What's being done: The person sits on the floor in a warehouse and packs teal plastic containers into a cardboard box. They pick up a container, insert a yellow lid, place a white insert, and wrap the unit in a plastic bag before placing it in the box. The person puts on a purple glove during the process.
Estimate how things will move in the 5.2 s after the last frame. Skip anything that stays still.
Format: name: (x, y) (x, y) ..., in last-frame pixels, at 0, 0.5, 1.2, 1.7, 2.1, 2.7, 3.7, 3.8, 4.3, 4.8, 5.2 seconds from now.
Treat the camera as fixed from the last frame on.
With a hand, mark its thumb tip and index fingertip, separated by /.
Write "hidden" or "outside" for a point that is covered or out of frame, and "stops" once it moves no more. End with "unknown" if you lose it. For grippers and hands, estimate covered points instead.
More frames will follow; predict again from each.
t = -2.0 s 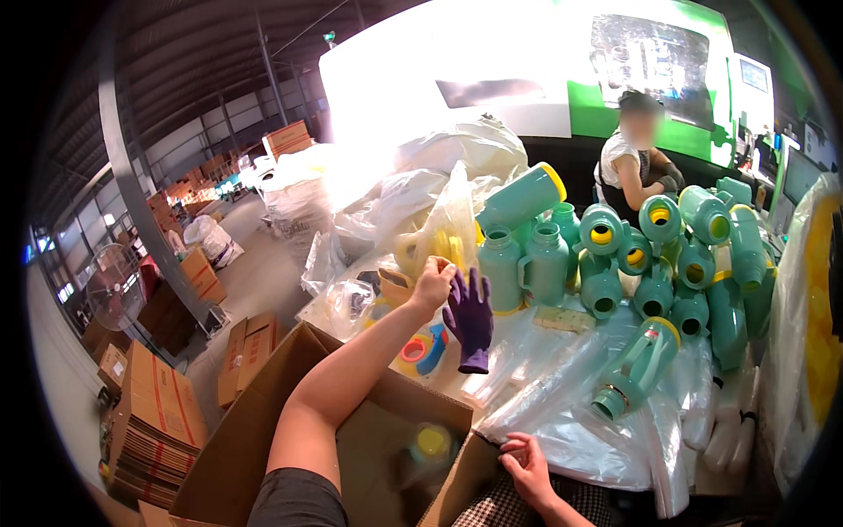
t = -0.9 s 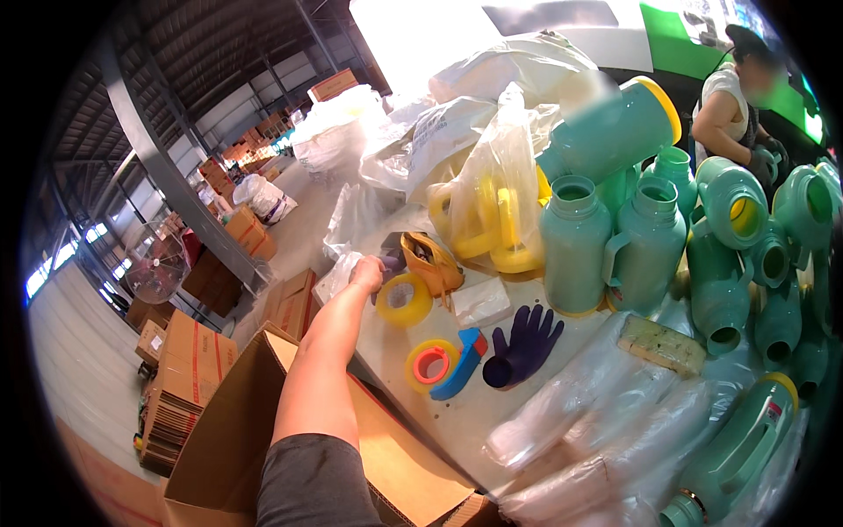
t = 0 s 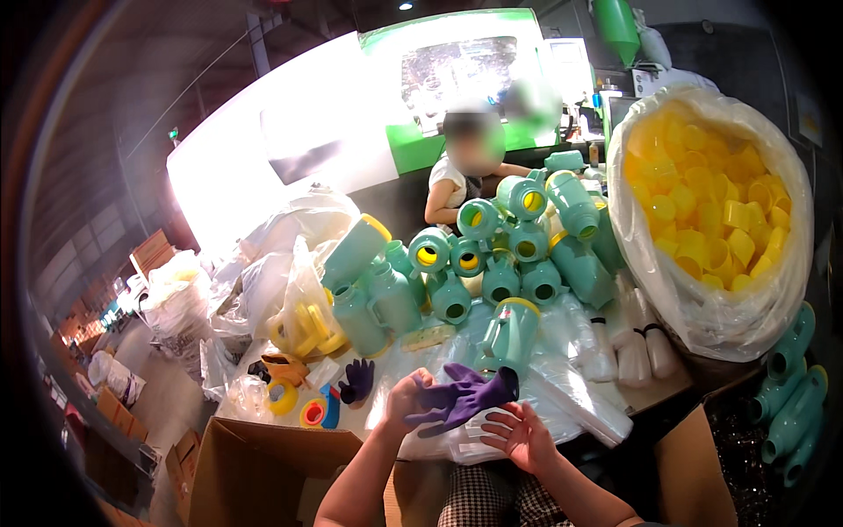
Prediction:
purple glove: (464, 397) (450, 455) (449, 463) (450, 455) (432, 471) (437, 437) hidden hidden hidden hidden hidden
teal jug with yellow base: (508, 339) (508, 339) (508, 339) (508, 339) (508, 339) (508, 339) (508, 339) (508, 339) (484, 429) (507, 466) (493, 471)
yellow cap: hidden hidden hidden hidden hidden hidden hidden hidden hidden (729, 265) outside
left hand: (421, 385)/(425, 382) (430, 425)/(428, 436) (444, 494)/(446, 495) (446, 457)/(454, 446) (439, 446)/(455, 426) (421, 418)/(442, 385) (564, 428)/(568, 402) (520, 354)/(496, 320) (469, 472)/(461, 440) (500, 509)/(493, 488) (489, 512)/(462, 483)
right hand: (518, 409)/(503, 406) (509, 437)/(486, 445) (445, 485)/(447, 481) (454, 494)/(466, 495) (428, 517)/(442, 514) (423, 514)/(432, 512) (614, 481)/(568, 504) (722, 470)/(635, 504) (713, 277)/(706, 249) (724, 253)/(726, 253) outside

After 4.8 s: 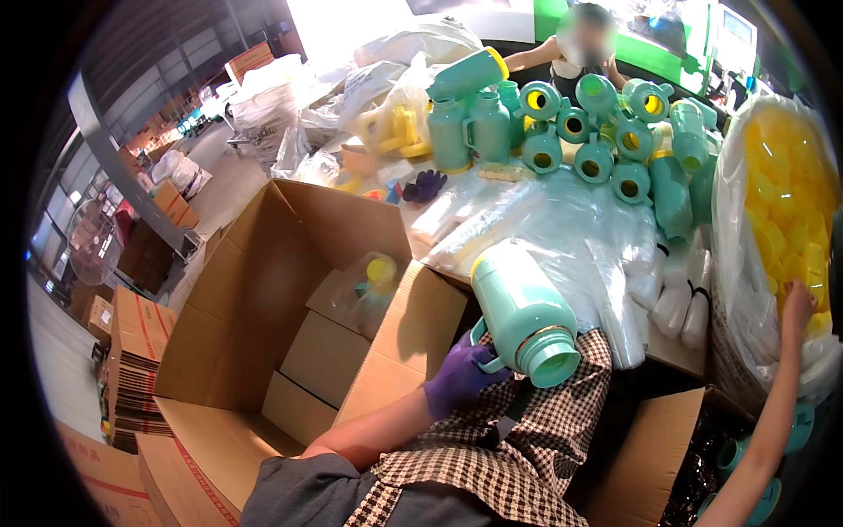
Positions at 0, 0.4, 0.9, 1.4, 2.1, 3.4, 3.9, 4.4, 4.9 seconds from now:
teal jug with yellow base: (524, 312) (509, 309) (551, 380) (540, 339) (604, 402) (348, 266) stops
teal jug with yellow base: (539, 99) (539, 99) (539, 99) (539, 99) (539, 99) (538, 95) (534, 362) (538, 368) (534, 369)
yellow cap: (794, 283) (490, 416) hidden hidden hidden (351, 257) stops
clear plastic bag: hidden hidden (541, 268) (550, 300) (613, 404) (338, 272) stops
left hand: (495, 353)/(500, 329) (483, 350)/(476, 306) (481, 389)/(500, 352) (505, 295)/(513, 288) (555, 415)/(568, 393) (292, 289)/(296, 284) (548, 315)/(550, 308) (549, 320)/(561, 311) (523, 334)/(542, 308)
right hand: (794, 282)/(795, 284) (522, 434)/(524, 425) (552, 259)/(553, 266) (622, 319)/(608, 326) (549, 426)/(540, 419) (543, 116)/(550, 110) (665, 429)/(677, 422) (693, 506)/(694, 509) (716, 421)/(712, 422)

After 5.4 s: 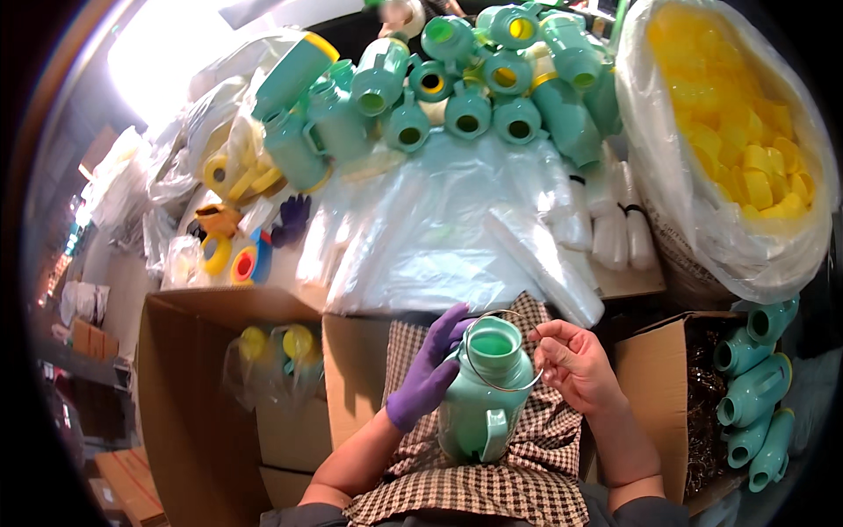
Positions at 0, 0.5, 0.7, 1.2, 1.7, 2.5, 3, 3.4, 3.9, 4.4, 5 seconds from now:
teal jug with yellow base: (486, 391) (480, 390) (478, 391) (484, 432) (490, 384) (476, 385) (435, 346) (400, 321) (446, 373) (479, 367) (479, 367)
thin metallic ring: (503, 352) (488, 375) (481, 379) (484, 429) (449, 325) (485, 378) (402, 424) (428, 364) hidden hidden hidden
left hand: (462, 364)/(463, 307) (471, 370)/(466, 329) (458, 370)/(460, 338) (446, 408)/(467, 385) (451, 391)/(472, 382) (503, 476)/(524, 457) (371, 359)/(379, 322) (401, 366)/(411, 348) (424, 421)/(408, 393) (416, 408)/(428, 387) (425, 346)/(423, 325)
right hand: (545, 340)/(534, 328) (516, 355)/(501, 332) (515, 351)/(491, 342) (515, 390)/(498, 362) (547, 294)/(548, 260) (502, 340)/(473, 342) (739, 163)/(742, 146) (747, 184)/(768, 168) (520, 362)/(520, 361) (453, 280)/(451, 281) (487, 226)/(481, 233)

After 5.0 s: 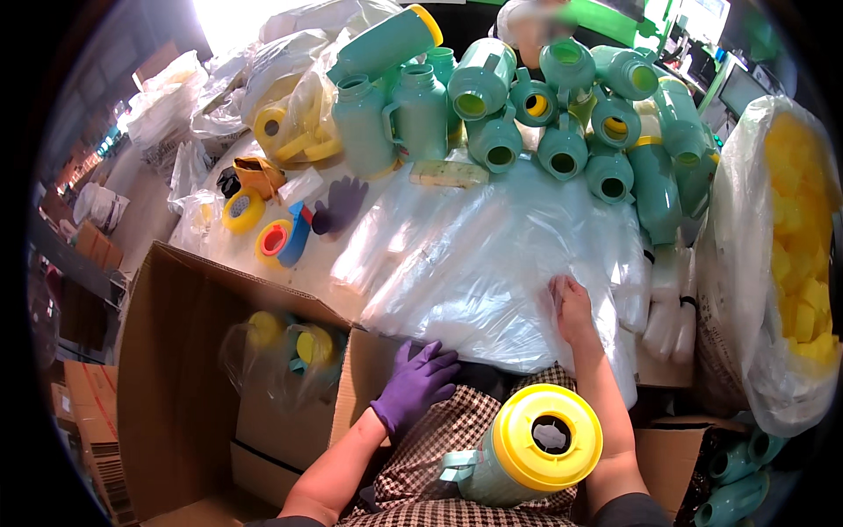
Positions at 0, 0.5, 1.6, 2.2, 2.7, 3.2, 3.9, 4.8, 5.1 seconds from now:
teal jug with yellow base: (529, 448) (529, 448) (557, 451) (433, 302) (197, 448) (239, 313) (219, 323) stops
teal jug with yellow base: (481, 76) (481, 76) (481, 76) (481, 76) (481, 76) (481, 76) (479, 82) (536, 469) (539, 481)
yellow cap: hidden hidden hidden (441, 413) (206, 502) (234, 297) (217, 308) stops
clear plastic bag: (481, 303) (461, 307) (577, 416) (439, 296) (197, 452) (238, 316) (218, 331) stops
left hand: (452, 390)/(457, 367) (426, 306)/(446, 291) (477, 492)/(492, 445) (352, 383)/(376, 351) (192, 461)/(196, 439) (236, 322)/(247, 317) (216, 388)/(217, 378) (529, 414)/(512, 395) (526, 437)/(524, 405)
right hand: (551, 280)/(540, 284) (578, 330)/(574, 326) (545, 519)/(543, 499) (445, 497)/(432, 493) (475, 439)/(474, 430) (448, 385)/(435, 365) (488, 123)/(498, 110) (667, 512)/(672, 504) (697, 497)/(692, 499)

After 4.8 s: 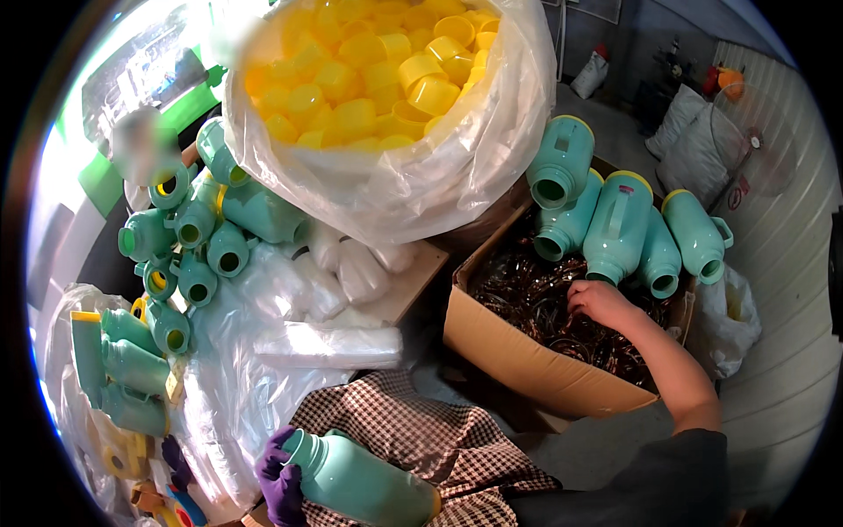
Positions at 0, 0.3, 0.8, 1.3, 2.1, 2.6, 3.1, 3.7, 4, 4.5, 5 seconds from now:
teal jug with yellow base: (361, 481) (363, 488) (351, 492) (325, 517) (335, 501) (358, 505) outside (330, 519) (243, 500) (379, 486) (348, 465)
yellow cap: hidden hidden hidden hidden hidden hidden hidden (454, 85) (358, 505) hidden hidden
thin metallic ring: hidden (558, 285) (595, 279) (313, 473) (344, 477) (352, 481) (321, 520) outside (298, 506) hidden hidden
left hand: (294, 469)/(295, 462) (310, 481)/(305, 460) (298, 494)/(293, 460) (297, 511)/(272, 466) (329, 494)/(315, 464) (334, 503)/(321, 470) (271, 511)/(291, 473) outside/(289, 519) outside/(269, 511) (413, 518)/(395, 507) (373, 503)/(368, 487)
right hand: (577, 316)/(568, 310) (575, 280)/(575, 286) (577, 265)/(575, 269) (323, 456)/(299, 446) (348, 446)/(338, 445) (350, 446)/(338, 438) (343, 514)/(330, 504) (429, 100)/(437, 93) (398, 481)/(386, 490) (283, 407)/(283, 397) (273, 419)/(265, 423)

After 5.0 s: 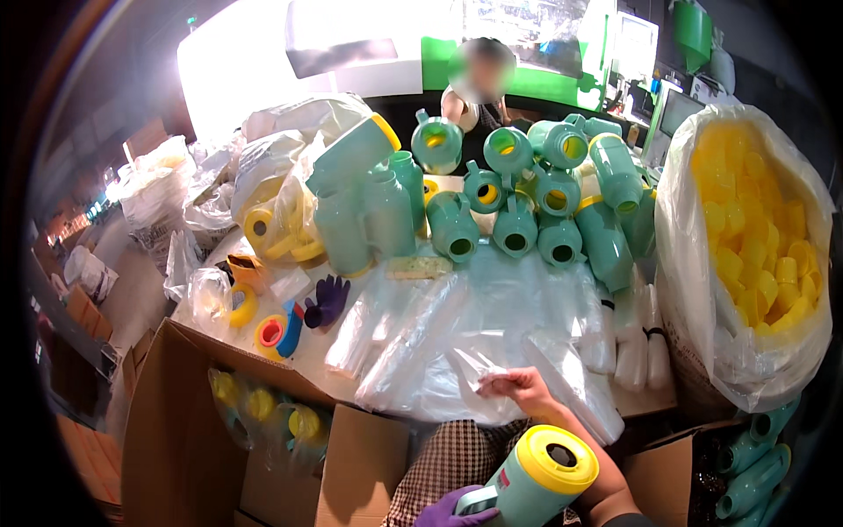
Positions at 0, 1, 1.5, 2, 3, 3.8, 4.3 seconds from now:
teal jug with yellow base: (533, 482) (539, 477) (510, 401) hidden hidden hidden (316, 509)
teal jug with yellow base: (615, 171) (615, 171) (615, 171) (615, 171) (534, 510) (521, 505) (495, 503)
yellow cap: hidden hidden (476, 521) hidden hidden hidden (316, 518)
clear plastic bag: (477, 375) (555, 438) (493, 410) hidden hidden hidden (313, 513)
thin metallic ring: hidden hidden hidden hidden hidden (741, 437) (509, 470)
left hand: (483, 513)/(491, 499) (475, 518)/(481, 495) (431, 473)/(429, 438) (263, 411)/(254, 395) (554, 489)/(572, 463) (497, 483)/(502, 448) (493, 485)/(491, 436)
right hand: (491, 389)/(481, 384) outside outside (604, 264)/(621, 250) (582, 496)/(606, 454) (730, 455)/(731, 456) (532, 477)/(537, 446)

